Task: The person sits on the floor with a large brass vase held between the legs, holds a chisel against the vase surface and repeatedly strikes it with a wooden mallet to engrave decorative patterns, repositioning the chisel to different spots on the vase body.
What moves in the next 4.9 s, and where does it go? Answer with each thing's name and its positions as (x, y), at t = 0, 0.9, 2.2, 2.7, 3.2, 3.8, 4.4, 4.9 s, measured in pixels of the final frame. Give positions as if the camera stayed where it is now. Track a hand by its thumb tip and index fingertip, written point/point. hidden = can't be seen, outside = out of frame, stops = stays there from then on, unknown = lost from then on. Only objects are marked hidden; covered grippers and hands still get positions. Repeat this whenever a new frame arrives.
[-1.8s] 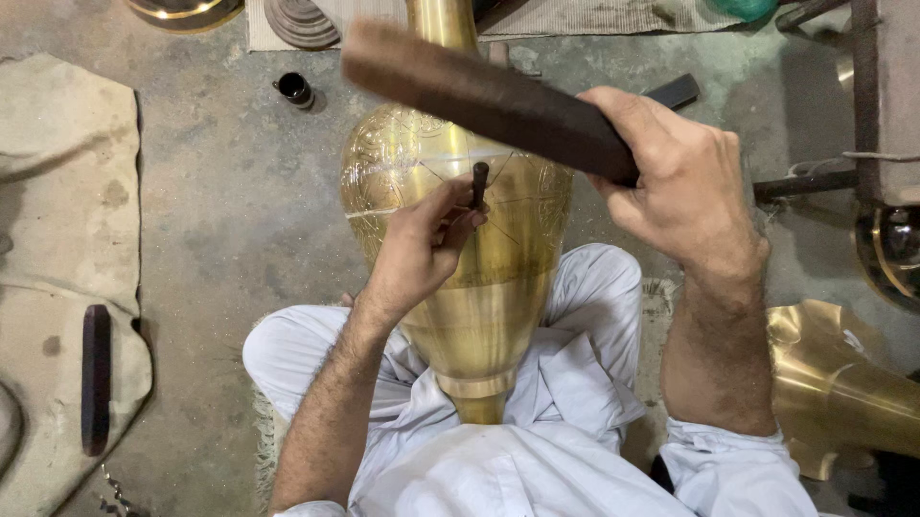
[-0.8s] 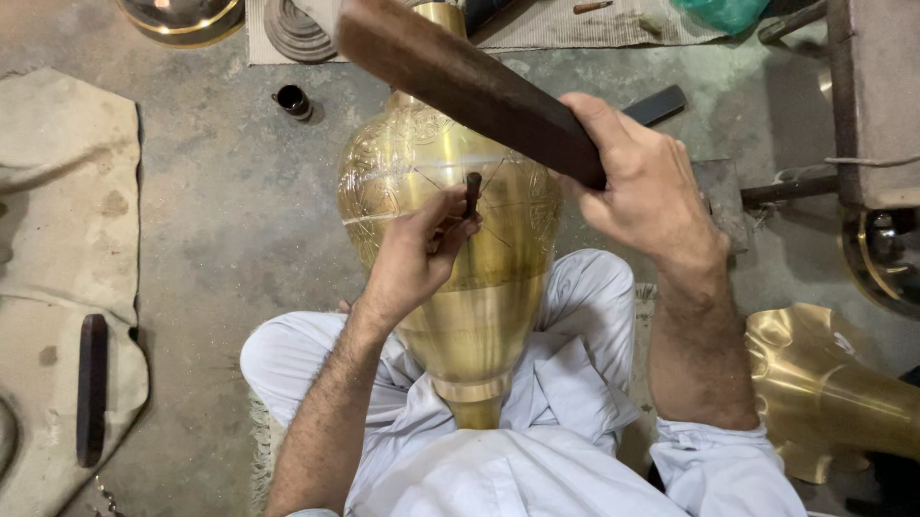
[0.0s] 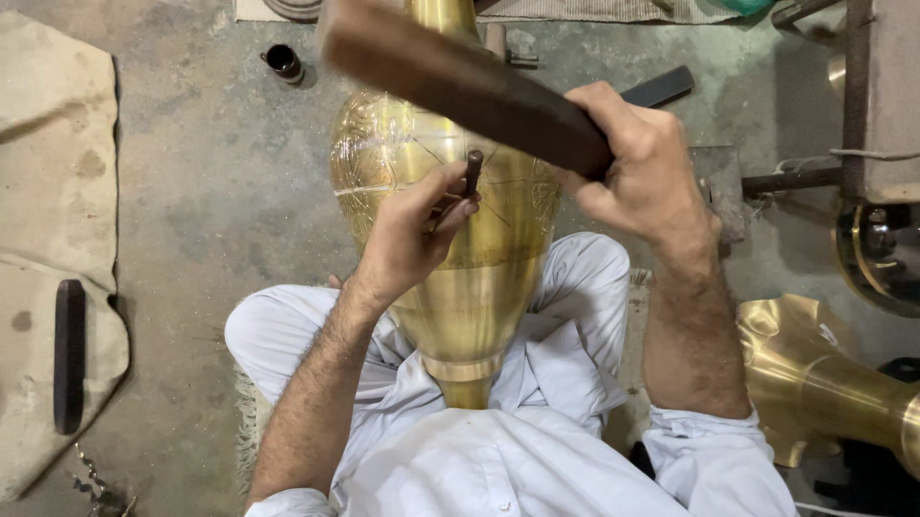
dark wooden mallet: (471, 89) (475, 128) (481, 88) (479, 158) (472, 125) (471, 125) (459, 159) (471, 153)
small metal chisel: (471, 177) (470, 185) (472, 187) (469, 199) (470, 190) (469, 190) (470, 206) (472, 203)
left hand: (469, 209)/(468, 174) (465, 209)/(467, 170) (468, 215)/(468, 176) (467, 217)/(465, 184) (467, 217)/(469, 180) (464, 220)/(463, 182) (471, 225)/(473, 191) (468, 227)/(471, 199)
right hand: (561, 157)/(563, 111) (564, 168)/(562, 116) (570, 152)/(576, 113) (596, 181)/(573, 140) (581, 168)/(570, 121) (570, 179)/(560, 135) (562, 179)/(546, 141) (576, 177)/(563, 138)

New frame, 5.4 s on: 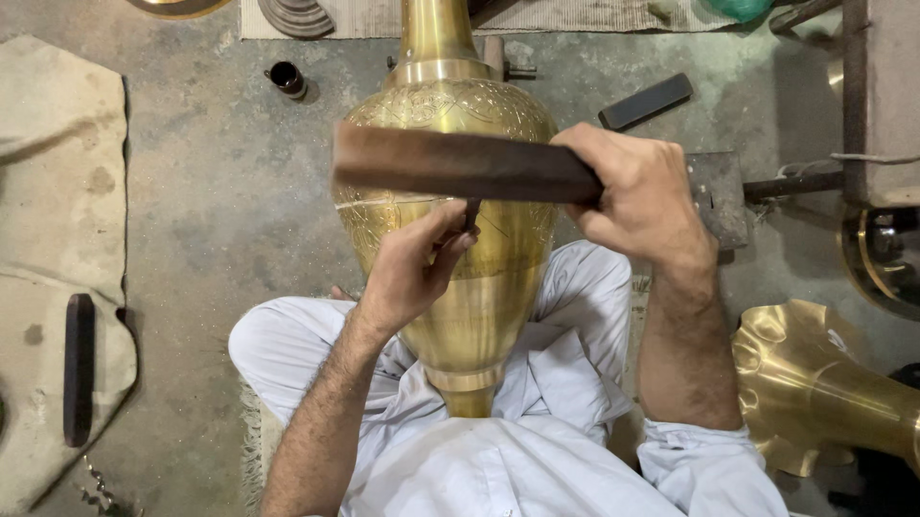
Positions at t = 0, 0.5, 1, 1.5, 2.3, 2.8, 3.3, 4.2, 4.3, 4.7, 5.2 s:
dark wooden mallet: (471, 165) (462, 140) (572, 92) (607, 104) (585, 8) (468, 10) (457, 4) (463, 23) outside outside outside
small metal chisel: (470, 215) (469, 215) (485, 277) (470, 195) (449, 82) (458, 86) (456, 86) (456, 94) (457, 100) stops
left hand: (468, 239)/(469, 203) (465, 244)/(464, 209) (486, 300)/(495, 258) outside/(589, 485) (454, 108)/(454, 71) (461, 111)/(459, 77) (459, 112)/(459, 77) (457, 120)/(456, 81) (460, 121)/(462, 87) stops
right hand: (574, 190)/(556, 153) (561, 184)/(549, 140) (567, 178)/(594, 146) (554, 177)/(584, 149) (550, 37)/outside (550, 52)/(543, 0) (541, 53)/outside (544, 51)/outside (527, 48)/outside (543, 38)/outside (520, 32)/outside

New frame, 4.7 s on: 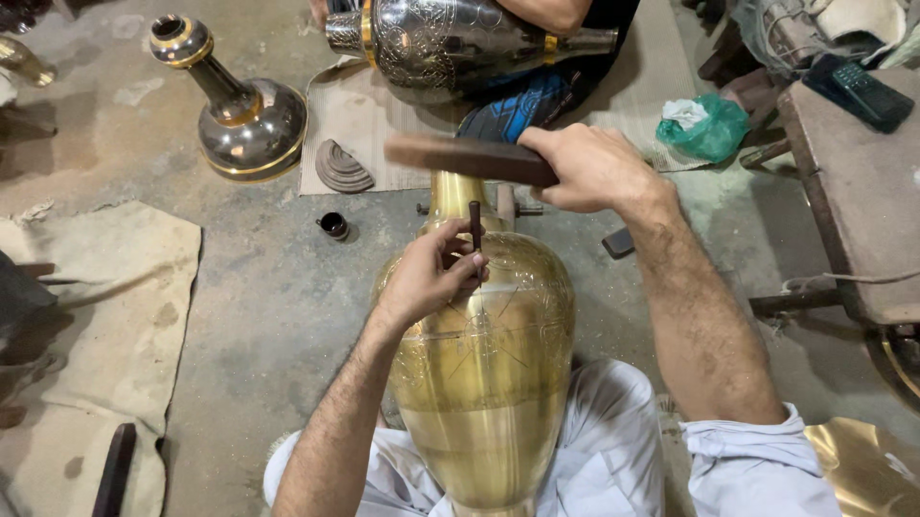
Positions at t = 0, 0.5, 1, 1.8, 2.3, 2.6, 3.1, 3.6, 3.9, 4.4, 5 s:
dark wooden mallet: (477, 159) (475, 135) (482, 155) (485, 195) (484, 194) (483, 145) (481, 156) (486, 205) (480, 185) (481, 156) (480, 218)
small metal chisel: (477, 241) (479, 242) (479, 243) (483, 249) (480, 254) (481, 256) (483, 255) (482, 258) (482, 259) (484, 261) (486, 270)
left hand: (482, 258)/(481, 229) (483, 259)/(482, 227) (484, 261)/(482, 228) (482, 271)/(480, 246) (482, 273)/(479, 243) (482, 276)/(480, 243) (484, 278)/(481, 246) (484, 276)/(481, 249) (482, 279)/(480, 246) (486, 284)/(481, 252) (487, 290)/(482, 262)
right hand: (545, 191)/(530, 156) (526, 189)/(524, 145) (540, 208)/(529, 165) (554, 218)/(525, 181) (553, 217)/(534, 184) (538, 201)/(534, 164) (532, 213)/(526, 177) (557, 229)/(541, 203) (544, 212)/(524, 178) (547, 209)/(527, 171) (543, 234)/(529, 200)

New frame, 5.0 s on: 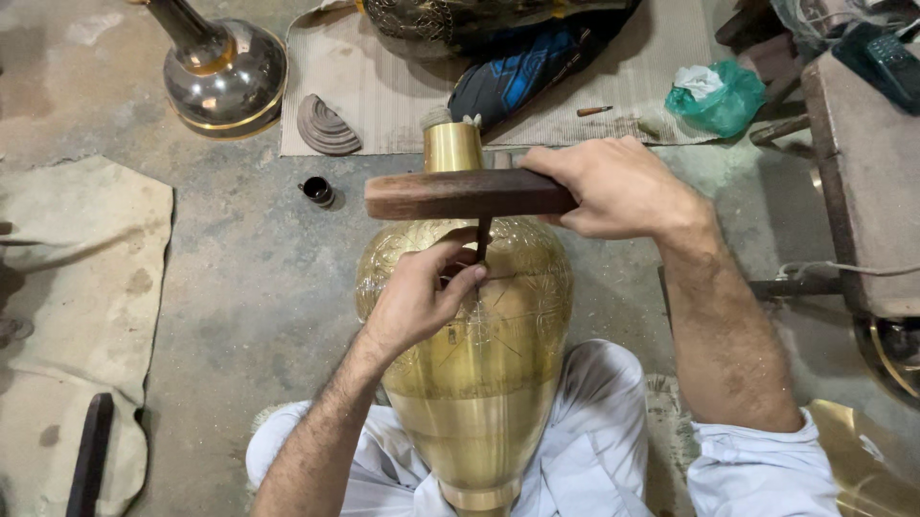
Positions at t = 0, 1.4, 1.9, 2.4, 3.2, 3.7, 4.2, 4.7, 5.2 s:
dark wooden mallet: (477, 194) (488, 119) (485, 183) (478, 197) (489, 164) (492, 150) (597, 134) (542, 137) (493, 189)
small metal chisel: (482, 248) (478, 248) (476, 246) (478, 251) (478, 255) (480, 257) (434, 259) (472, 257) (473, 261)
left hand: (481, 270)/(477, 240) (478, 269)/(476, 233) (477, 270)/(473, 241) (478, 273)/(472, 247) (479, 279)/(478, 245) (472, 283)/(474, 248) (443, 281)/(439, 249) (474, 276)/(471, 239) (467, 283)/(467, 250)
right hand: (543, 212)/(531, 176) (539, 197)/(535, 150) (565, 210)/(548, 170) (560, 218)/(541, 183) (541, 207)/(539, 171) (544, 218)/(545, 166) (579, 218)/(601, 181) (560, 216)/(579, 164) (551, 235)/(550, 191)

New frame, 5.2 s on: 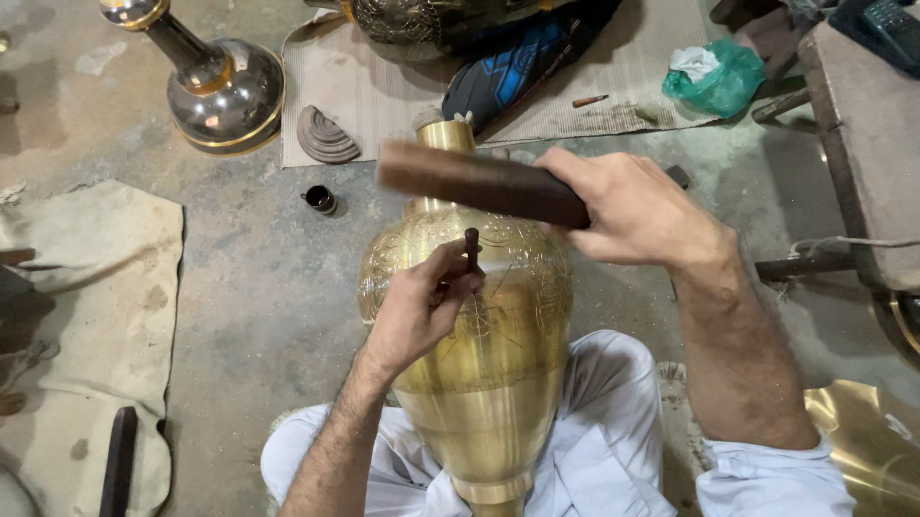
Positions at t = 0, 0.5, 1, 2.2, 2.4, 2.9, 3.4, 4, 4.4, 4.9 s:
dark wooden mallet: (486, 184) (564, 159) (624, 190) (555, 249) (600, 197) (584, 174) (611, 168) (589, 167) (576, 187) (584, 183)
small metal chisel: (473, 257) (396, 301) (405, 346) (523, 229) stops
left hand: (468, 279)/(467, 247) (412, 317)/(401, 287) (418, 364)/(410, 333) (512, 256)/(530, 228) stops
right hand: (548, 226)/(543, 182) (551, 243)/(562, 193) (589, 277)/(599, 235) (578, 292)/(582, 252) (580, 241)/(593, 204) (571, 240)/(583, 193) (571, 217)/(584, 190) (572, 230)/(583, 171) (571, 233)/(582, 191) (562, 230)/(572, 186)

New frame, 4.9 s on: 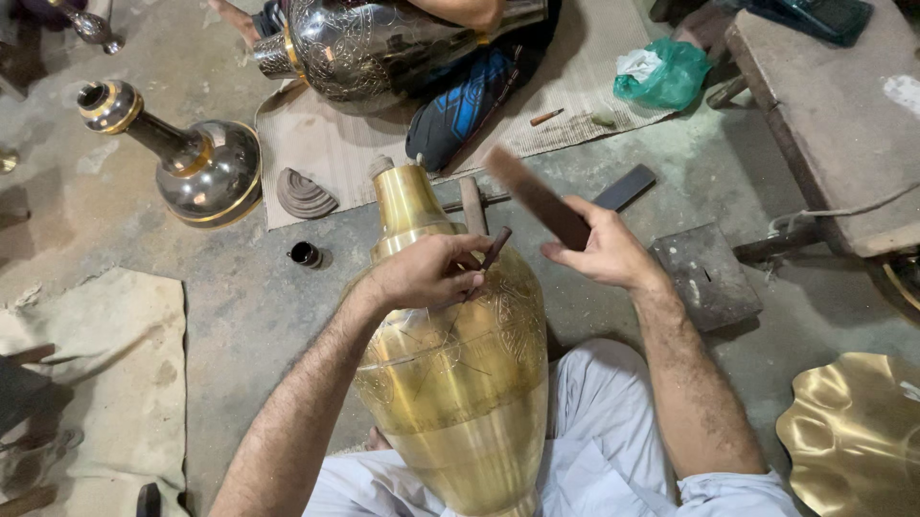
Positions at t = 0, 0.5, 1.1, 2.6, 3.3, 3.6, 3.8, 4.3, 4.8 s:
dark wooden mallet: (542, 200) (555, 189) (521, 222) (523, 222) (537, 217) (523, 229) (572, 190) (544, 208) (565, 201)
left hand: (483, 280)/(497, 244) (479, 283)/(498, 247) (480, 285)/(495, 248) (477, 290)/(488, 259) (476, 293)/(492, 260) (478, 293)/(490, 263) (475, 294)/(489, 260) (477, 293)/(488, 259) (475, 300)/(490, 265)
right hand: (527, 248)/(533, 204) (530, 230)/(536, 173) (534, 265)/(531, 225) (531, 261)/(533, 225) (526, 258)/(534, 218) (539, 261)/(540, 232) (530, 235)/(541, 207) (532, 259)/(538, 214) (536, 252)/(543, 218)

